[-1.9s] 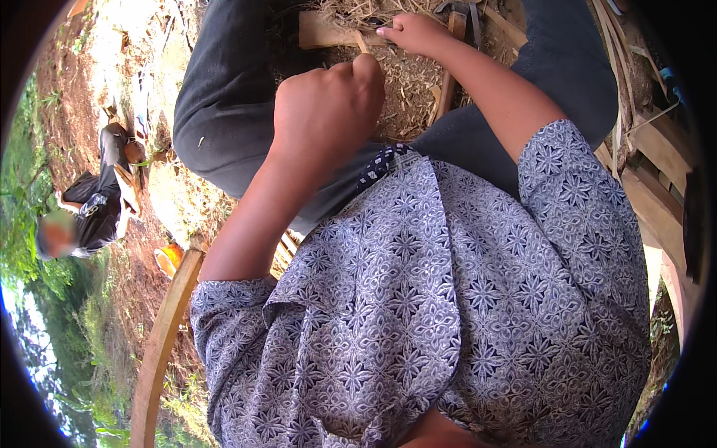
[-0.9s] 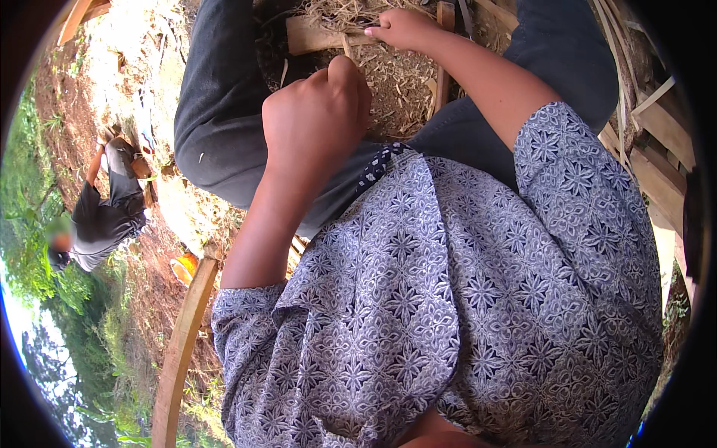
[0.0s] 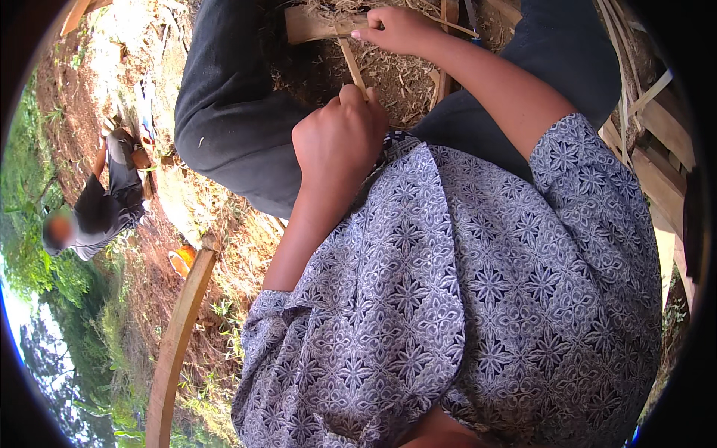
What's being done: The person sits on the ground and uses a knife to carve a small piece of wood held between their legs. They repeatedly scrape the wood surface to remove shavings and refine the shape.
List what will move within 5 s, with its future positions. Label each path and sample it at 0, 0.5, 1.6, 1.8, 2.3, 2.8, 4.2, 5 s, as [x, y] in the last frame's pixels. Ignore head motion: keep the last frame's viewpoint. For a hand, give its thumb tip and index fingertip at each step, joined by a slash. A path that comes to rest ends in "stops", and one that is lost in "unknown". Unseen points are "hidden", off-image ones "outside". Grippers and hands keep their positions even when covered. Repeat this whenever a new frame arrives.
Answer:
curved knife with wooden handle: [336, 35] [328, 32] [349, 25] [344, 39] [354, 33] [352, 27] [431, 6] [416, 34]
thin bamboo strip: [354, 71] [316, 55] [330, 40] [334, 53] [353, 49] [351, 41] [300, 44] [288, 31]
left hand: [371, 96]/[354, 117] [314, 67]/[302, 85] [323, 53]/[309, 64] [329, 69]/[317, 76] [341, 77]/[332, 79] [343, 70]/[329, 73] [204, 107]/[227, 111] [318, 30]/[316, 28]
right hand: [353, 38]/[378, 37] [338, 32]/[368, 28] [358, 24]/[383, 35] [358, 41]/[388, 44] [364, 35]/[395, 37] [361, 27]/[387, 35] outside/[392, 18] [376, 50]/[383, 47]

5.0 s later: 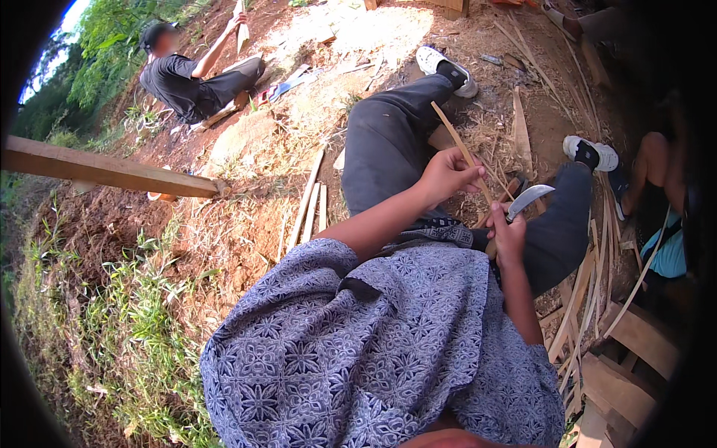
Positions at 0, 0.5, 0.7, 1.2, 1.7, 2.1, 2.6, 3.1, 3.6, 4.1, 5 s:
curved knife with wooden handle: [512, 213] [580, 201] [615, 194] [638, 164] [651, 218] [649, 229] [630, 196] [624, 186] [590, 169] [583, 176] [549, 175]
thin bamboo strip: [465, 153] [551, 156] [592, 144] [613, 128] hidden hidden hidden hidden [532, 150] [522, 160] [480, 152]
wood block with charred edge: [446, 139] [446, 139] [446, 139] [446, 139] [448, 147] [449, 148] [476, 97] [454, 157] [462, 169] stops
left hand: [483, 169]/[480, 167] [468, 159]/[475, 27] [467, 287]/[615, 202] [509, 215]/[621, 87] [426, 152]/[438, 119] [425, 150]/[434, 124] [464, 114]/[441, 100] [435, 155]/[430, 127] [468, 108]/[471, 111] [459, 131]/[461, 132] [477, 144]/[476, 142]
right hand: [489, 204]/[489, 206] [573, 186]/[562, 197] [610, 177]/[600, 187] [634, 150]/[623, 159] [681, 157]/[665, 162] unknown

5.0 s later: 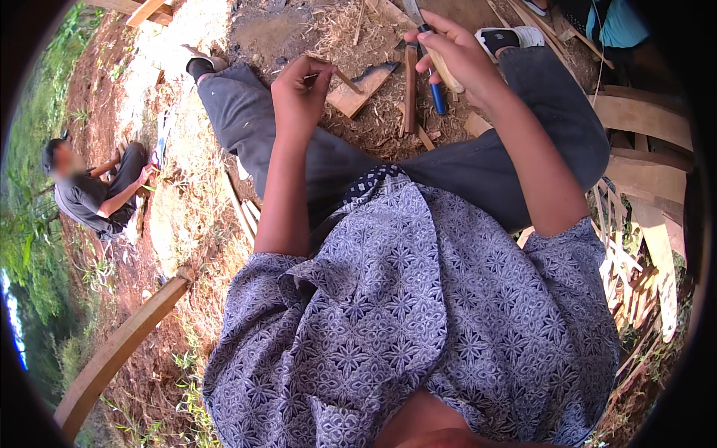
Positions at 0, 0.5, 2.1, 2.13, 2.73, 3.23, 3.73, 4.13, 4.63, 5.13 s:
curved knife with wooden handle: [428, 39] [377, 78] [361, 70] [361, 69] [345, 91] [345, 97] [340, 92] [342, 89] [351, 95] [342, 91]
thin bamboo strip: [339, 75] [342, 77] [344, 86] [346, 85] [328, 88] [322, 87] stops
left hand: [330, 70]/[327, 70] [328, 73]/[324, 72] [346, 87]/[352, 74] [341, 83]/[347, 70] [317, 81]/[307, 80] [310, 77]/[297, 81] stops
right hand: [421, 36]/[416, 14] [372, 87]/[375, 77] [347, 93]/[353, 86] [347, 92]/[353, 85] [356, 103]/[345, 86] [353, 107]/[349, 98] [348, 104]/[347, 100] [351, 102]/[348, 100] stops

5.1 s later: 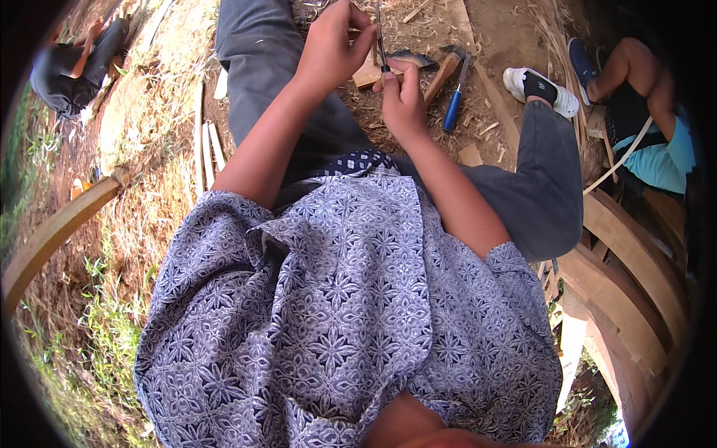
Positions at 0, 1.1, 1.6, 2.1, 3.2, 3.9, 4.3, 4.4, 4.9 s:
curved knife with wooden handle: [382, 58] [377, 70] [377, 75] [377, 78] [376, 80] [379, 73] [380, 73] [360, 56] [382, 73]
thin bamboo strip: [374, 48] [374, 42] [373, 43] [379, 44] [375, 49] [377, 51] [369, 52] [356, 49] [371, 49]
left hand: [372, 29]/[359, 24] [367, 27]/[353, 25] [361, 25]/[345, 26] [370, 28]/[354, 28] [364, 34]/[347, 33] [362, 41]/[353, 35] [353, 42]/[346, 37] [347, 41]/[339, 37] [358, 39]/[349, 32]
right hand: [388, 77]/[387, 67] [383, 80]/[386, 72] [376, 82]/[380, 74] [375, 83]/[378, 72] [376, 90]/[379, 82] [378, 80]/[379, 72] [381, 81]/[380, 73] [370, 73]/[367, 61] [381, 83]/[381, 75]

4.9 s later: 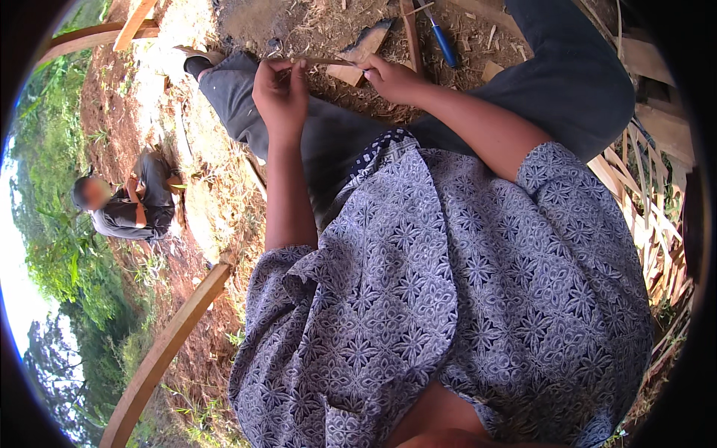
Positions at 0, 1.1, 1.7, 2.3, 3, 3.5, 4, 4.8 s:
curved knife with wooden handle: [356, 66] [368, 65] [325, 54] [346, 61] [373, 66] [341, 54] [347, 64] [364, 70]
right hand: [361, 75]/[358, 68] [369, 70]/[367, 68] [348, 65]/[344, 60] [357, 64]/[355, 60] [375, 70]/[375, 66] [360, 63]/[359, 58] [360, 70]/[356, 65] [366, 70]/[366, 64]

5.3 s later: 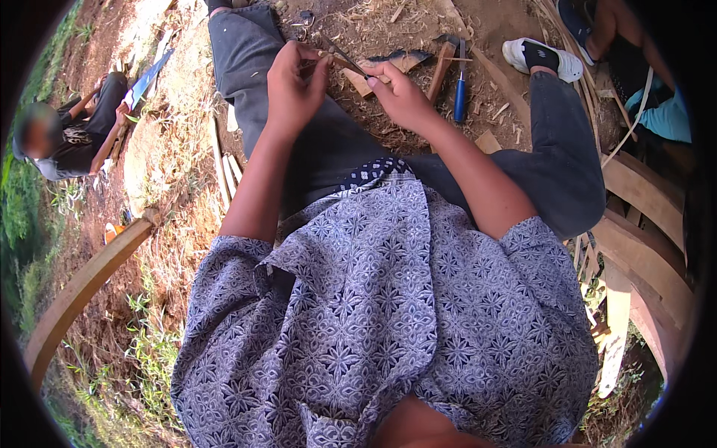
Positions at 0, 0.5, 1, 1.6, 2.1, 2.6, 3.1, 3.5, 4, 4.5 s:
curved knife with wooden handle: [358, 69] [387, 87] [360, 70] [376, 82] [400, 49] [398, 49] [421, 49] [396, 23] [386, 16] [394, 20]
thin bamboo strip: [341, 63] [357, 63] [349, 67] [358, 68] [394, 66] [390, 67] [412, 67] [386, 94] stops
left hand: [327, 58]/[315, 56] [345, 60]/[332, 56] [339, 63]/[326, 59] [344, 66]/[335, 60] [406, 174]/[393, 26] unknown
right hand: [373, 82]/[371, 74] [383, 92]/[384, 86] [373, 84]/[370, 77] [378, 91]/[384, 82] [381, 69]/[387, 65] [383, 71]/[387, 67] [391, 71]/[395, 66] [401, 66]/[408, 62] [395, 58]/[398, 56] [405, 65]/[410, 71]

